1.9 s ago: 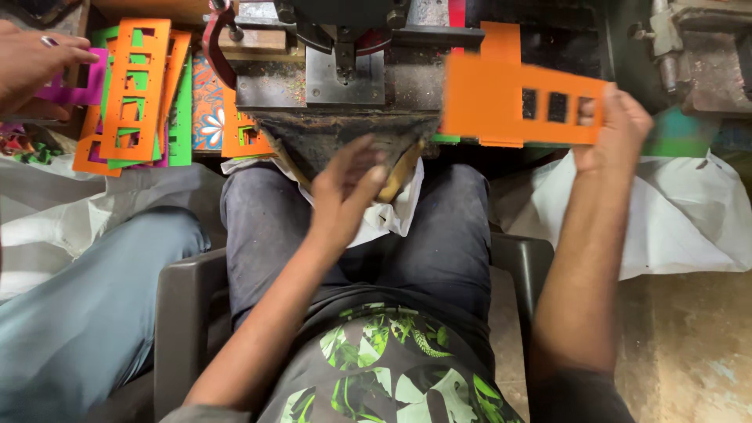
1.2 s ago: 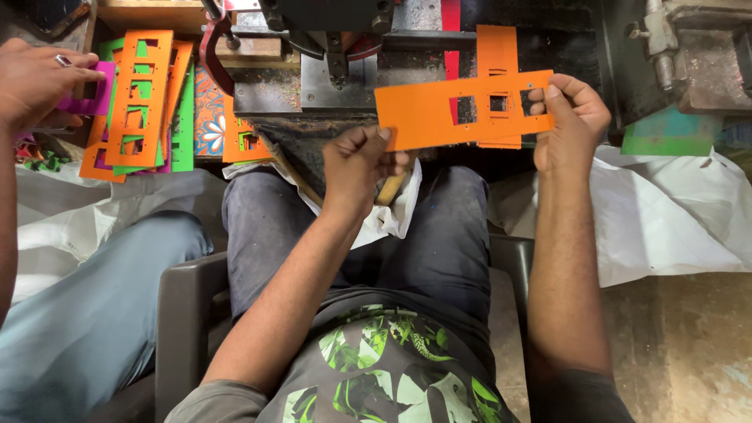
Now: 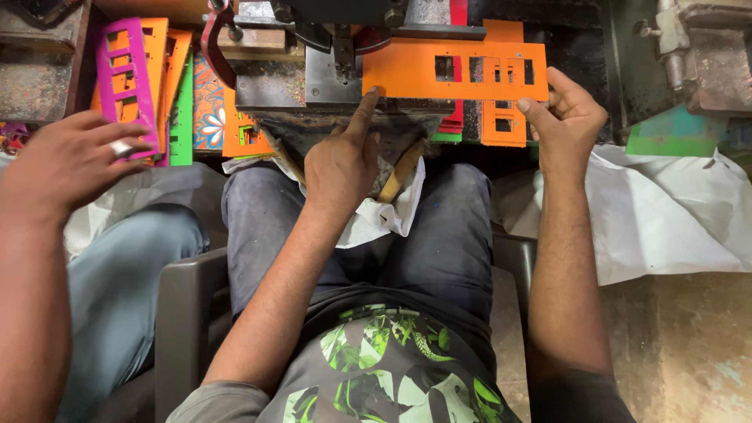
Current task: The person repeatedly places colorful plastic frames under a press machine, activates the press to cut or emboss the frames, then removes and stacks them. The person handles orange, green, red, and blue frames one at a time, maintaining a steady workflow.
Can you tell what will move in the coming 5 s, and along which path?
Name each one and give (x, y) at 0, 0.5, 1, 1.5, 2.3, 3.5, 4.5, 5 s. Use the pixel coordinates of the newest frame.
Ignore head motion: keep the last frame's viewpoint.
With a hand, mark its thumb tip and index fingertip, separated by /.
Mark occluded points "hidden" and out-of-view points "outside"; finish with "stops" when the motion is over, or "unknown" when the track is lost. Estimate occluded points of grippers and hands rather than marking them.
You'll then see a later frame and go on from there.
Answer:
orange plastic frame with square cutouts: (455, 71) (449, 70) (431, 70) (381, 69) stops
left hand: (375, 139)/(373, 86) (371, 140)/(366, 86) (360, 123)/(351, 86) (303, 121)/(299, 87) (309, 133)/(300, 86) stops
right hand: (523, 99)/(544, 66) (518, 101)/(539, 69) (502, 101)/(522, 69) (451, 100)/(471, 70) stops

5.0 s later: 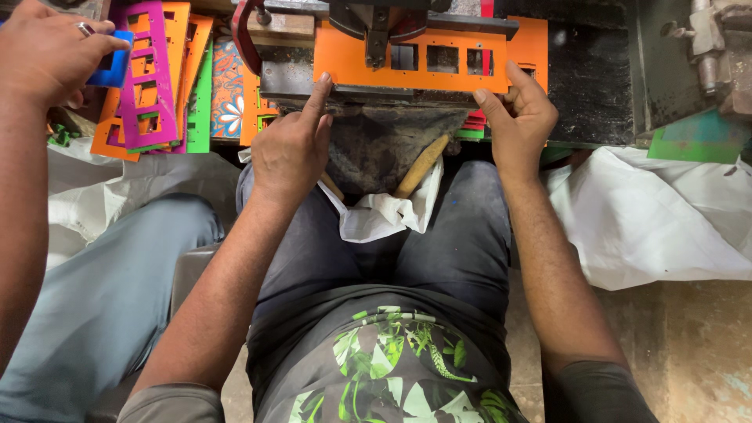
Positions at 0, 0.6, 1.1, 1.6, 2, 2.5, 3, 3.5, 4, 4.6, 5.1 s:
orange plastic frame with square cutouts: (411, 59) (414, 56) (417, 54) (415, 55) (414, 69) (263, 171) (250, 136) (263, 124) stops
orange plastic frame with square cutouts: (529, 68) (529, 68) (529, 68) (529, 68) (529, 68) (529, 68) (529, 68) (529, 68) (577, 84) (672, 90) (598, 139)
left hand: (328, 122)/(324, 74) (328, 114)/(324, 70) (312, 75)/(309, 77) (315, 64)/(308, 86) (313, 77)/(309, 84) (200, 135)/(216, 155) (223, 110)/(228, 115) (243, 73)/(246, 69) (245, 74)/(234, 51) (395, 157)/(394, 139) (404, 131)/(413, 145)
right hand: (482, 92)/(506, 62) (485, 90)/(509, 60) (513, 54)/(519, 43) (506, 47)/(515, 33) (501, 68)/(522, 44) (329, 202)/(327, 205) (364, 216)/(357, 203) (544, 138)/(551, 147) (547, 126)/(564, 138) (712, 113)/(714, 111) (597, 106)/(610, 79)

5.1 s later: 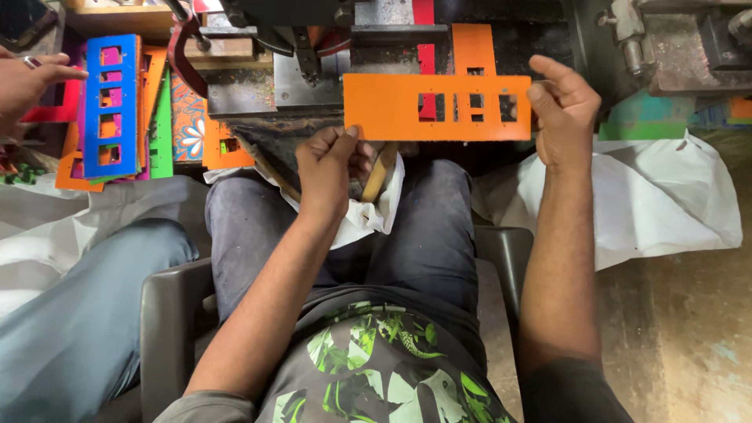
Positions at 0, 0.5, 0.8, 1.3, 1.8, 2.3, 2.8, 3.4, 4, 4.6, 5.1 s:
orange plastic frame with square cutouts: (437, 107) (407, 74) (388, 65) (384, 58) (373, 53) (323, 58) (317, 59) (293, 62) (290, 61) (287, 59) (285, 58)
left hand: (353, 129)/(364, 141) (331, 102)/(346, 117) (333, 126)/(321, 103) (334, 134)/(323, 91) (329, 131)/(320, 88) (266, 125)/(258, 88) (260, 124)/(257, 86) stops
right hand: (529, 88)/(538, 63) (488, 96)/(499, 72) (485, 98)/(501, 60) (476, 94)/(494, 58) (471, 90)/(492, 55) (416, 94)/(437, 67) (415, 89)/(433, 62) stops

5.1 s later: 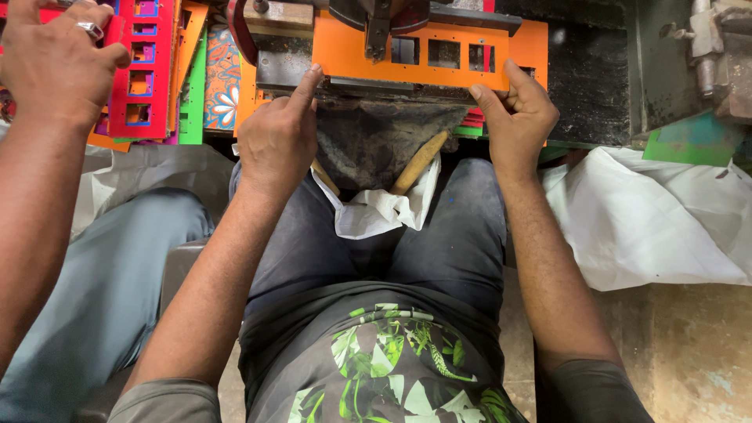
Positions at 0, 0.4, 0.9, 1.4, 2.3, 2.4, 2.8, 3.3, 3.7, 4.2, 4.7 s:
orange plastic frame with square cutouts: (411, 52) (410, 53) (412, 53) (420, 48) (425, 48) (425, 48) (423, 50) (349, 182) (246, 105) (267, 105) (273, 110)
orange plastic frame with square cutouts: (530, 66) (530, 66) (530, 66) (530, 66) (530, 66) (530, 66) (530, 66) (530, 66) (530, 66) (530, 66) (551, 82)
left hand: (312, 105)/(316, 66) (312, 106)/(316, 66) (314, 105)/(316, 65) (321, 90)/(314, 60) (322, 67)/(314, 57) (322, 65)/(314, 56) (323, 64)/(317, 59) (237, 144)/(237, 137) (238, 97)/(243, 112) (264, 58)/(246, 70) (236, 52)/(226, 48)
right hand: (479, 88)/(505, 60) (480, 87)/(503, 60) (481, 89)/(503, 61) (507, 67)/(522, 46) (514, 48)/(517, 37) (514, 47)/(519, 34) (508, 53)/(518, 38) (443, 201)/(439, 197) (295, 169)/(295, 166) (547, 114)/(553, 125) (549, 124)/(556, 145)

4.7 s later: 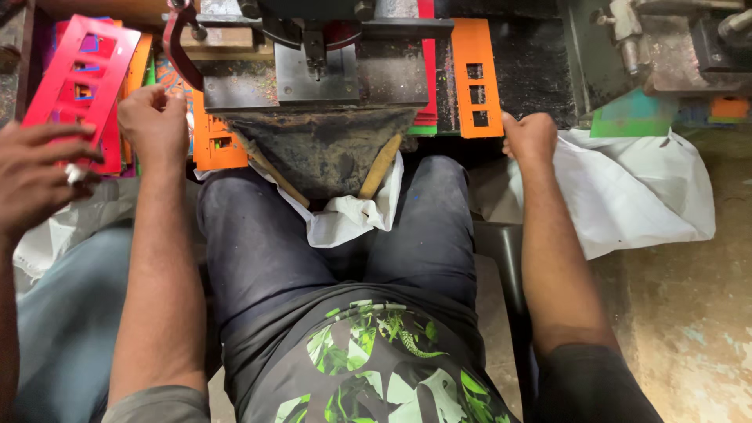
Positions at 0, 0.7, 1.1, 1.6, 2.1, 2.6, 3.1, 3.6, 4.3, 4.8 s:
orange plastic frame with square cutouts: (477, 79) (569, 75) (541, 159) (476, 82) (456, 71) (450, 71) (447, 72) (358, 67) (324, 72) (317, 74)
left hand: (181, 78)/(170, 75) (285, 158)/(281, 149) (392, 138)/(400, 142) (350, 93)/(359, 92) (350, 133)/(335, 83) (345, 136)/(333, 83) (343, 138)/(332, 85) (268, 121)/(263, 87) (262, 129)/(257, 90) (260, 128)/(255, 86)
right hand: (497, 114)/(506, 134) (629, 72)/(624, 77) (541, 76)/(541, 74) (493, 100)/(507, 69) (483, 87)/(507, 57) (481, 89)/(503, 59) (483, 89)/(504, 62) (420, 91)/(440, 63) (412, 92)/(435, 63) (413, 90)/(435, 63)

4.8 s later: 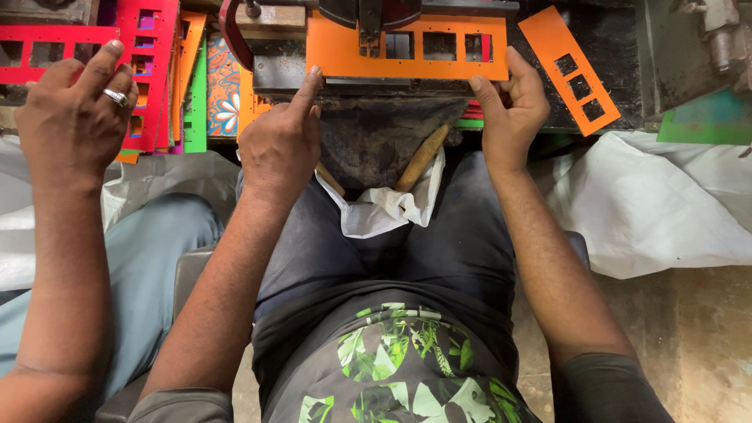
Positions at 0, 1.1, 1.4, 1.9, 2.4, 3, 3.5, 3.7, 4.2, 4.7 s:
orange plastic frame with square cutouts: (408, 47) (407, 51) (407, 51) (406, 50) (406, 48) (408, 43) (407, 44) (405, 44) (407, 46) (405, 100)
left hand: (315, 113)/(315, 68) (312, 114)/(315, 72) (313, 114)/(315, 71) (313, 113)/(313, 68) (313, 112)/(314, 69) (313, 106)/(312, 66) (314, 80)/(299, 56) (302, 63)/(291, 49) (298, 52)/(297, 46) (294, 101)/(299, 103)
right hand: (477, 79)/(505, 50) (478, 81)/(504, 55) (478, 81)/(503, 55) (477, 80)/(503, 53) (477, 79)/(502, 52) (488, 68)/(505, 41) (499, 55)/(508, 37) (511, 41)/(509, 30) (504, 26)/(508, 18) (497, 96)/(499, 77)

